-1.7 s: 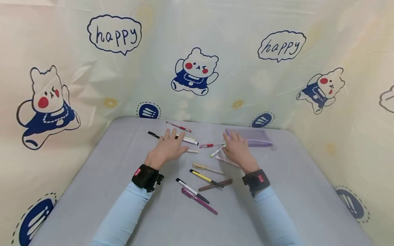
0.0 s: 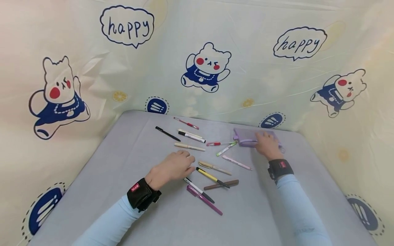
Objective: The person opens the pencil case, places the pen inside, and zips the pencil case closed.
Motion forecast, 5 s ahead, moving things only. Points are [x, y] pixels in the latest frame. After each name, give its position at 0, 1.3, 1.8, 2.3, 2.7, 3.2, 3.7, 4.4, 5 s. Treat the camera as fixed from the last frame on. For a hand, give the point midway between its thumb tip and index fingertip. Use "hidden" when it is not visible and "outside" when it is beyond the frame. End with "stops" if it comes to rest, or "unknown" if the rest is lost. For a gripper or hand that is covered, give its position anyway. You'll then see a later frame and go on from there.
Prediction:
purple mesh pencil case: [256, 138] [255, 138] [255, 138] [256, 139] [259, 138] [262, 143] [261, 155] [259, 158] [259, 160]
magenta pen: [204, 201] [204, 201] [204, 201] [208, 204] [208, 205] [209, 203] [208, 193] [204, 179] [216, 168]
left hand: [188, 166] [200, 198] [201, 202] [203, 202] [203, 203] [203, 201] [202, 199] [201, 178] [212, 166]
right hand: [251, 138] [256, 142] [257, 143] [260, 139] [263, 135] [264, 139] [260, 144] [260, 152] [257, 154]

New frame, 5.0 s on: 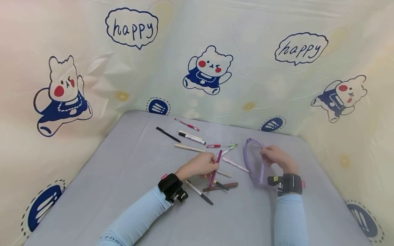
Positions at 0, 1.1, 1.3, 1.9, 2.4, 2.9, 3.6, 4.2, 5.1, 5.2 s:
magenta pen: [215, 169] [239, 158] [241, 158] [249, 159] hidden hidden hidden hidden hidden hidden
yellow and black pen: [217, 183] [217, 183] [217, 183] [217, 183] [217, 183] [217, 183] [217, 183] [217, 183] [217, 183] [226, 179]
left hand: [211, 167] [234, 158] [237, 158] [245, 159] [245, 158] [247, 157] [239, 160] [228, 172] [203, 181] [203, 182]

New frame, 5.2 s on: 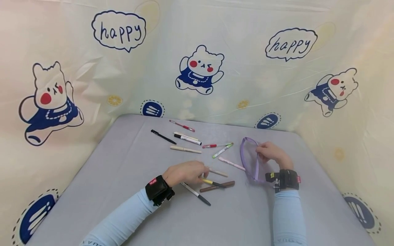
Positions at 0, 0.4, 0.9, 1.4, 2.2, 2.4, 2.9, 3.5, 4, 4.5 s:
yellow and black pen: [209, 182] [208, 182] [211, 176] [215, 165] [229, 154] [231, 153] [239, 153] [243, 157] [253, 160] hidden
left hand: [198, 183] [197, 182] [201, 179] [207, 169] [223, 157] [226, 157] [235, 156] [240, 160] stops

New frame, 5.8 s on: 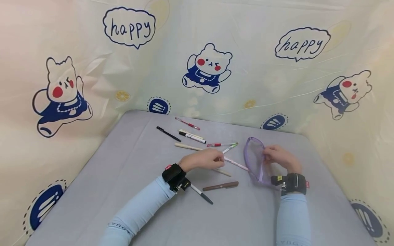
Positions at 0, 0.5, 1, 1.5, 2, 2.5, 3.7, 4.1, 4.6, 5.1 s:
white pen with dark grip: [196, 189] [196, 189] [196, 189] [201, 190] [201, 192] [205, 183] [228, 166] [238, 163] [248, 160] [250, 156]
left hand: [218, 165] [212, 178] [199, 187] [192, 194] [192, 195] [200, 184] [223, 166] [233, 162] [243, 158] [244, 156]

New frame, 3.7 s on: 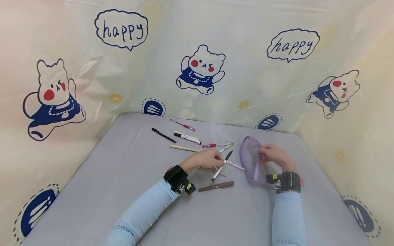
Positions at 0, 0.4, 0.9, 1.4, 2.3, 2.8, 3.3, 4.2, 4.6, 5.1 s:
white pen with dark grip: [222, 166] [232, 162] [241, 159] [244, 156] [250, 157] [257, 158] hidden hidden hidden hidden
left hand: [218, 166] [228, 162] [238, 158] [239, 155] [243, 155] [241, 154] [238, 158] [225, 173] [221, 177] [217, 184]

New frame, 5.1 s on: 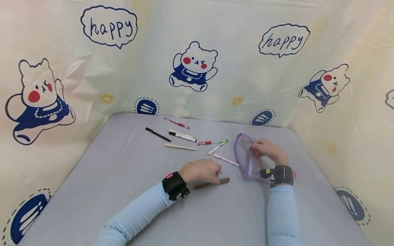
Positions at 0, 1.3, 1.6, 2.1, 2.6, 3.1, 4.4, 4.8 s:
brown pen: [212, 184] [216, 178] [220, 175] [224, 168] [230, 166] [235, 166] [239, 156] [241, 155]
left hand: [212, 181] [212, 179] [215, 175] [219, 166] [224, 164] [230, 165] [234, 156] [235, 153]

